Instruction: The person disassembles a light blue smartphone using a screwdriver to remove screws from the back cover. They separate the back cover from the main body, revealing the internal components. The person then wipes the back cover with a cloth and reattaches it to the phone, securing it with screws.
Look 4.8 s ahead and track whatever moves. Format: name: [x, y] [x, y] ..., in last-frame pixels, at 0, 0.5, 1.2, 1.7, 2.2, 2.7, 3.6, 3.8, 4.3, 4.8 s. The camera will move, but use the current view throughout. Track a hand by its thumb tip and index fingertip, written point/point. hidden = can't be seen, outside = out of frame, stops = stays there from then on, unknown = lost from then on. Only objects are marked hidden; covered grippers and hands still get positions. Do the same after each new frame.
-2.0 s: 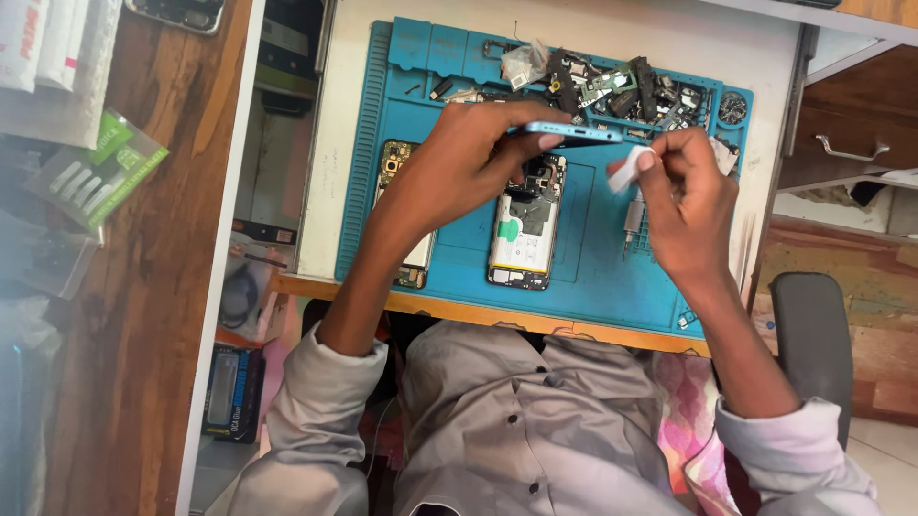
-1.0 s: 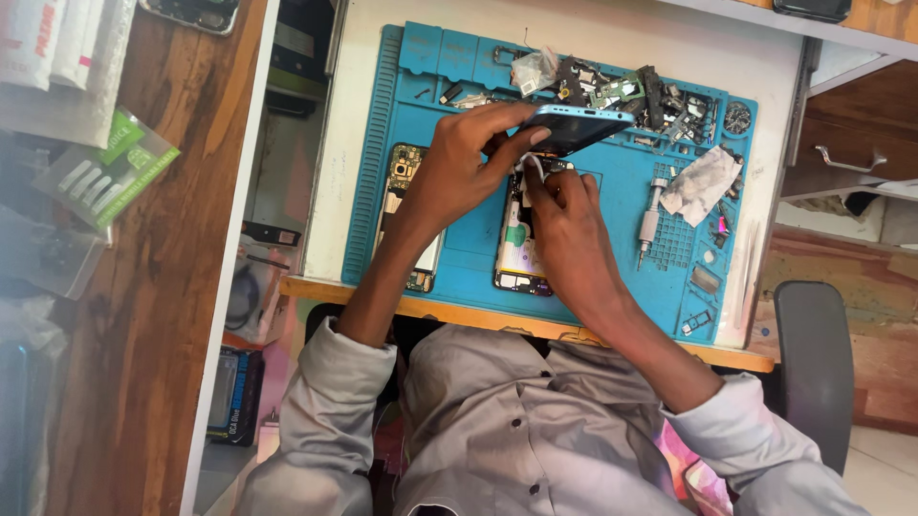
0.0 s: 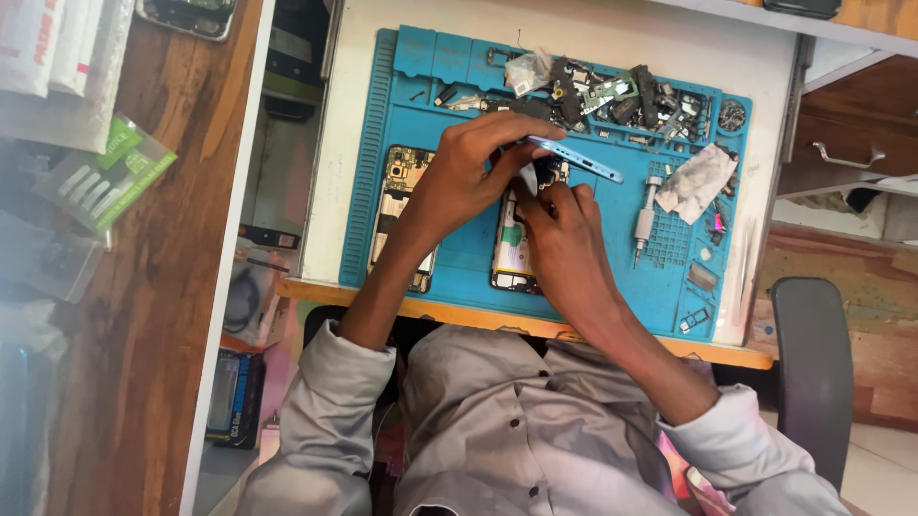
light blue phone back cover: [572, 156] [565, 158] [554, 172] [595, 222] stops
small white wiping cloth: [526, 178] [533, 175] [534, 238] [662, 222] [681, 198] [682, 189] [616, 179] [618, 178] [621, 177] [647, 173]
left hand: [536, 145]/[557, 128] [532, 149]/[549, 130] [521, 151]/[545, 137] [598, 266]/[629, 245] [610, 267]/[644, 243] [614, 295]/[616, 250] [611, 289]/[612, 246] stops
right hand: [534, 225]/[515, 188] [537, 219]/[522, 192] [548, 254]/[538, 232] [674, 228]/[689, 192] [695, 196]/[695, 185] [664, 194]/[667, 180] [625, 191]/[622, 169] [627, 190]/[625, 168] [622, 186]/[625, 165] [643, 178]/[653, 168]

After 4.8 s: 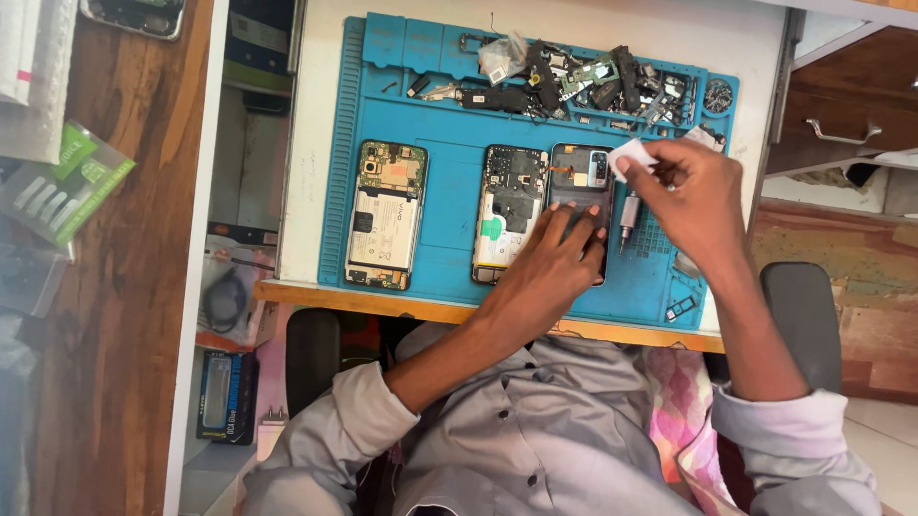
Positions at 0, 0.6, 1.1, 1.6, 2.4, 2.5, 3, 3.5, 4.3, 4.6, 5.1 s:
small white wiping cloth: [630, 158] [602, 172] [605, 167] [611, 175] [602, 183] [604, 190] [597, 156] [594, 158] [551, 153] [483, 153] [485, 151]
right hand: [625, 163]/[636, 152] [606, 180]/[605, 168] [601, 172]/[606, 164] [610, 175]/[609, 162] [601, 190]/[605, 175] [602, 194]/[603, 179] [600, 162]/[602, 150] [599, 163]/[602, 153] [556, 152]/[562, 134] [498, 166]/[490, 153] [500, 163]/[482, 132]

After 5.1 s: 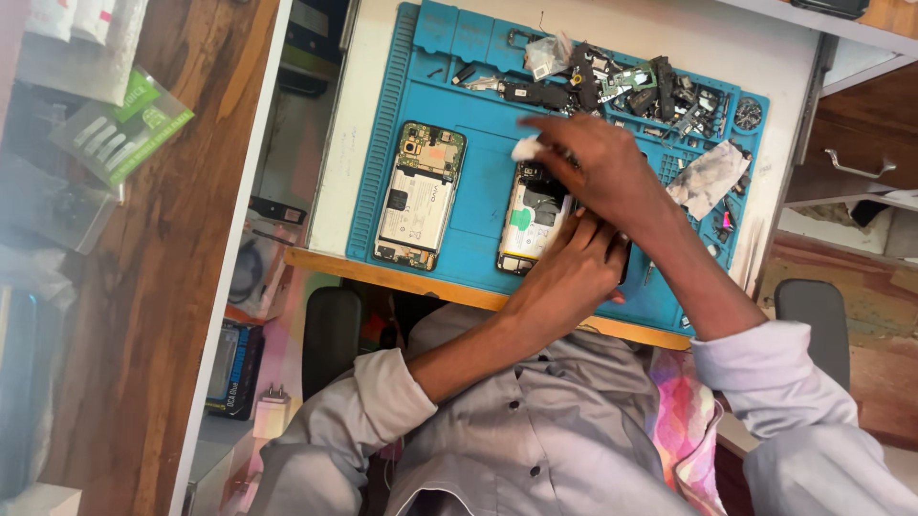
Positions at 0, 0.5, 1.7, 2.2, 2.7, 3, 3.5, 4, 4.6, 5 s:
light blue phone back cover: [602, 229] hidden [572, 212] [539, 212] [536, 214] [556, 223] [587, 233] [608, 242] [613, 217] [611, 205]
smartphone body with black screen and green battery sticker: [535, 215] [535, 215] [535, 215] hidden hidden hidden hidden hidden hidden [610, 186]
small white wiping cloth: [526, 148] [528, 148] [686, 118] stops
left hand: [619, 299]/[617, 232] [621, 292]/[620, 234] [577, 297]/[573, 274] [515, 283]/[512, 238] [484, 268]/[511, 231] [548, 248]/[509, 194] [580, 169]/[581, 139] [581, 159]/[606, 137] [587, 172]/[591, 163] [580, 188]/[583, 162]
right hand: [538, 161]/[525, 129] [532, 158]/[525, 102] [585, 204]/[578, 122] [562, 199]/[560, 142] [560, 185]/[565, 144] [592, 187]/[598, 164] [626, 167]/[622, 148] [655, 166]/[647, 148] [659, 186]/[648, 166] [638, 207]/[642, 165]

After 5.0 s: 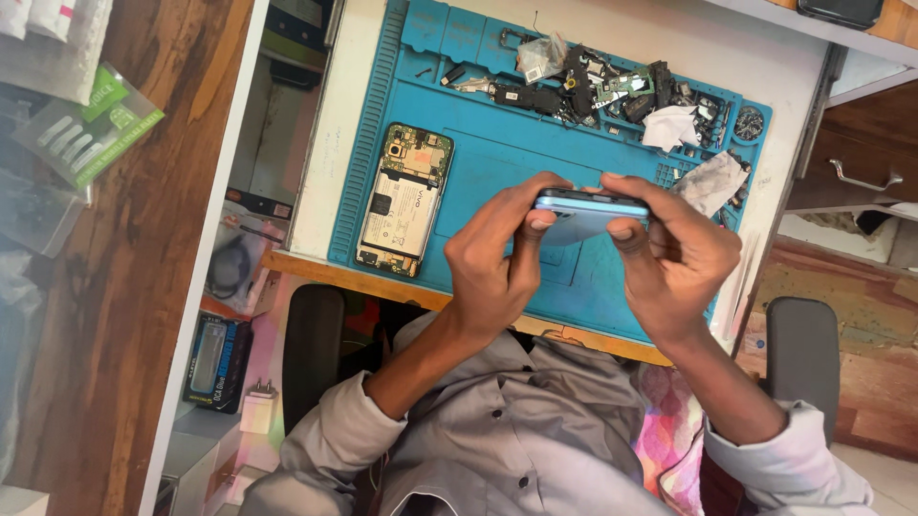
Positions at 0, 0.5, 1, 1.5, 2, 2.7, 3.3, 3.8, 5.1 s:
light blue phone back cover: [585, 218] [569, 220] [571, 209] [536, 197] [547, 201] [568, 202] [573, 233] [575, 241] [531, 189]
smartphone body with black screen and green battery sticker: [588, 198] [572, 194] [579, 183] [544, 136] [565, 153] [561, 195] [573, 226] [575, 232] [531, 182]
left hand: [552, 200]/[556, 174] [542, 207]/[525, 150] [539, 185]/[548, 129] [509, 169]/[520, 139] [523, 189]/[536, 148] [554, 237]/[554, 176] [520, 231]/[554, 209] [512, 240]/[556, 219] [454, 173]/[456, 172]
right hand: [612, 221]/[620, 177] [587, 212]/[645, 148] [594, 206]/[647, 145] [497, 260]/[574, 168] [516, 247]/[605, 159] [512, 251]/[615, 149] [618, 222]/[607, 210] [602, 255]/[595, 215] [606, 203]/[604, 167]

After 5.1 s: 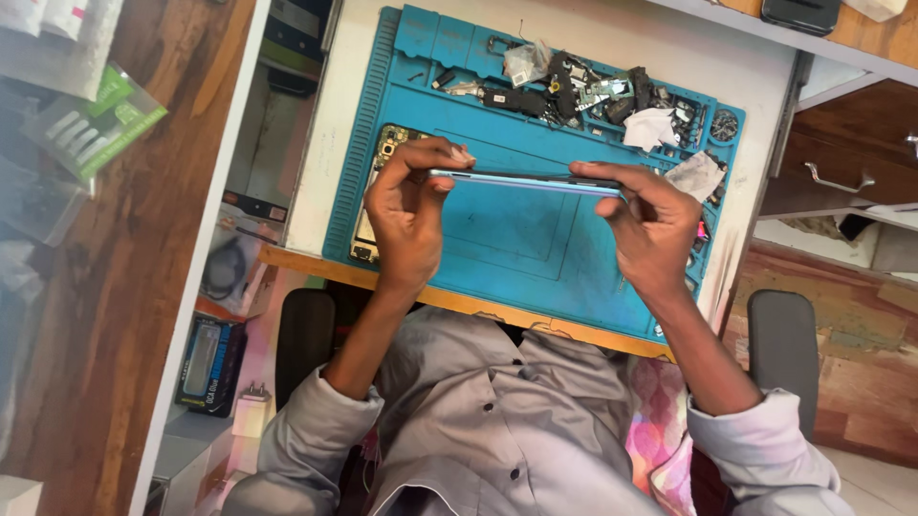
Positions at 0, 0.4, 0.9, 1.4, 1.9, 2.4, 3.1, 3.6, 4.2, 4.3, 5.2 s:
light blue phone back cover: [526, 183] [551, 187] [581, 238] [554, 205] [562, 208] [555, 215] [526, 231] [492, 229] [496, 245] [497, 247] [468, 229]
smartphone body with black screen and green battery sticker: [526, 176] hidden hidden hidden hidden hidden hidden hidden [497, 239] [497, 241] [469, 224]
left hand: [452, 169]/[454, 168] [477, 186]/[477, 179] [558, 250]/[568, 214] [521, 221]/[523, 202] [522, 220]/[527, 196] [533, 235]/[531, 194] [511, 222]/[511, 199] [451, 239]/[436, 211] [467, 252]/[452, 220] [468, 252]/[451, 223] [355, 202]/[389, 192]
right hand: [599, 197]/[597, 163] [625, 182]/[616, 174] [586, 238]/[603, 205] [587, 203]/[576, 197] [604, 212]/[582, 181] [594, 224]/[578, 202] [576, 241]/[541, 211] [542, 234]/[525, 212] [532, 260]/[527, 230] [533, 264]/[529, 234] [541, 271]/[536, 229]

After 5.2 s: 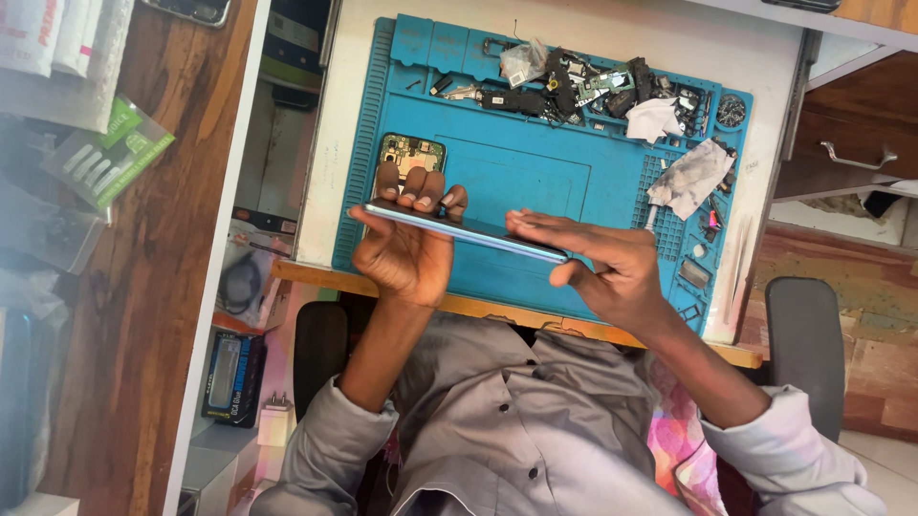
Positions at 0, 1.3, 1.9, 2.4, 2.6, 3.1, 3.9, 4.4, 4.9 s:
light blue phone back cover: [465, 234] [568, 203] [593, 220] [565, 209] [548, 220] hidden hidden hidden hidden
smartphone body with black screen and green battery sticker: [465, 228] hidden hidden [568, 216] [548, 224] [546, 218] [499, 201] [523, 229] [515, 220]
small black SIM tray: [690, 312] [690, 312] [690, 312] [690, 312] [690, 312] [690, 312] [678, 319] [647, 302] [615, 285]
left hand: [353, 213]/[386, 201] [511, 218]/[500, 203] [517, 241]/[566, 199] [468, 191]/[565, 199] [449, 188]/[558, 201] [519, 198]/[511, 216] [461, 183]/[477, 189] [521, 217]/[502, 165] [510, 205]/[503, 177]
right hand: [538, 271]/[531, 230] [638, 219]/[630, 184] [629, 193]/[679, 131] [615, 197]/[634, 175] [587, 214]/[589, 189] [622, 227]/[631, 180] [694, 321]/[686, 311] [671, 277]/[663, 262] [664, 245]/[677, 237]

